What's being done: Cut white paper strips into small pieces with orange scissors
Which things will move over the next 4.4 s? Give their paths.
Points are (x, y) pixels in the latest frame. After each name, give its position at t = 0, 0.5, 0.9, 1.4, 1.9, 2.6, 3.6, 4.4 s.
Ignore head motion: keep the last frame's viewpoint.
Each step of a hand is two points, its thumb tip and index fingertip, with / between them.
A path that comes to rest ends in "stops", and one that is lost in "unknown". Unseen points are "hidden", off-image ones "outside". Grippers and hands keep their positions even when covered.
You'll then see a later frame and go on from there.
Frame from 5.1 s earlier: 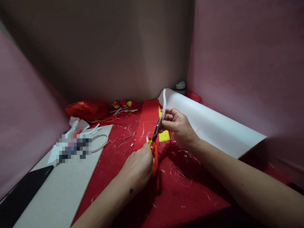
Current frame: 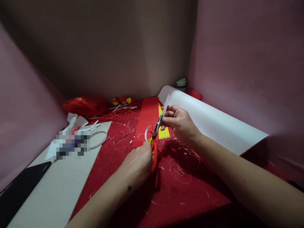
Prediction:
long white paper strip: (162, 115) (162, 116) (162, 116) (162, 117) (161, 118) (161, 119) (160, 120) (160, 122)

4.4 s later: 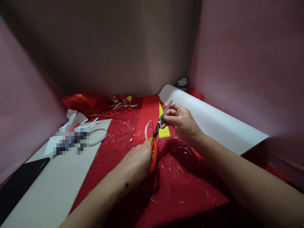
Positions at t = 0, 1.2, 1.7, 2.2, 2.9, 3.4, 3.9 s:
orange-handled scissors: hidden (154, 137) (154, 138) (154, 138) (153, 137) (151, 134) (105, 96)
long white paper strip: (161, 120) (161, 120) (160, 121) (159, 122) (150, 121) stops
right hand: (164, 117)/(167, 109) (165, 116)/(168, 109) (165, 115)/(170, 107) (165, 115)/(169, 107) (165, 118)/(168, 108) (164, 119)/(167, 110) (172, 108)/(175, 101)

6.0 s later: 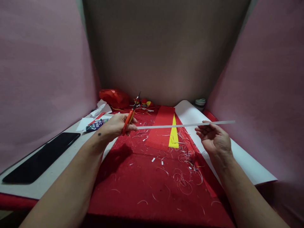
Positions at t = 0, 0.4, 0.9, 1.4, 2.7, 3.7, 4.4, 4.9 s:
orange-handled scissors: (131, 113) (124, 110) (115, 105) (115, 104) (130, 112) (147, 117) (165, 137) (166, 137)
long white paper strip: (183, 125) (184, 124) (183, 122) (179, 123) (200, 156) (151, 151) (170, 141) (170, 142)
left hand: (140, 129)/(137, 123) (134, 125)/(132, 120) (129, 117)/(128, 112) (131, 116)/(130, 110) (142, 124)/(140, 121) (150, 134)/(151, 130) (164, 147)/(160, 147) (161, 148)/(158, 147)
right hand: (210, 124)/(206, 122) (211, 125)/(207, 122) (211, 127)/(206, 122) (208, 129)/(198, 127) (209, 77)/(207, 78) (183, 124)/(186, 125) (180, 128)/(181, 127) (180, 128)/(181, 127)

